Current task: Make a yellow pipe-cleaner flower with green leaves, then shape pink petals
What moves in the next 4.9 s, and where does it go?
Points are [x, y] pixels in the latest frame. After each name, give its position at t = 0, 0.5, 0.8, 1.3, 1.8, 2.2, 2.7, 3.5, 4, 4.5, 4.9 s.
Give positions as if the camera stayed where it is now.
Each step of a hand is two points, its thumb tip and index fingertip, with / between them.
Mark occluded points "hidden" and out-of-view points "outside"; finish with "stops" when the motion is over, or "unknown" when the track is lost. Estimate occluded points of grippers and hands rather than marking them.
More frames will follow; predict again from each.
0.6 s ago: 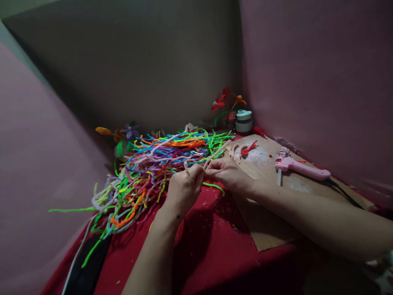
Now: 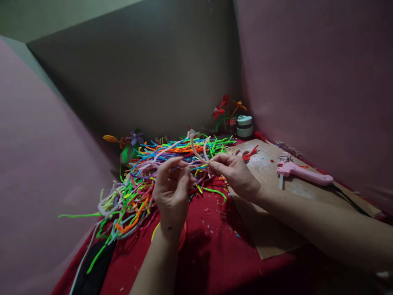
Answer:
pale pink pipe cleaner: [203, 159] [198, 167] [201, 169] [203, 171] [204, 174] [204, 179] [202, 179] [204, 180] [205, 180] [210, 174] [212, 180]
left hand: [190, 171]/[183, 162] [203, 177]/[202, 184] [205, 174]/[202, 183] [203, 175]/[205, 178] [202, 177]/[203, 181] [202, 178]/[202, 182] [202, 178]/[200, 182] [203, 175]/[206, 181] [203, 175]/[205, 183] [216, 179]/[216, 184] [217, 182]/[218, 187]
right hand: [209, 165]/[210, 172] [205, 179]/[209, 185] [207, 180]/[208, 187] [203, 175]/[206, 182] [209, 169]/[207, 175] [202, 181]/[206, 186] [202, 184]/[206, 188] [201, 189]/[209, 195] [202, 189]/[206, 194] [204, 173]/[209, 177] [206, 174]/[210, 177]

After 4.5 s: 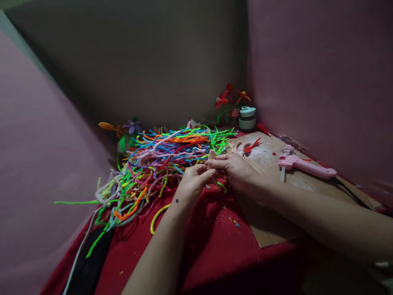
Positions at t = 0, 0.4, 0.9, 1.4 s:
pale pink pipe cleaner: [211, 164] [213, 170] [212, 173] [210, 167]
left hand: [217, 169]/[217, 174] [219, 172]/[218, 178] [217, 172]/[220, 177] [209, 172]/[211, 175]
right hand: [205, 163]/[210, 167] [207, 163]/[211, 168] [209, 158]/[211, 166] [210, 155]/[214, 161]

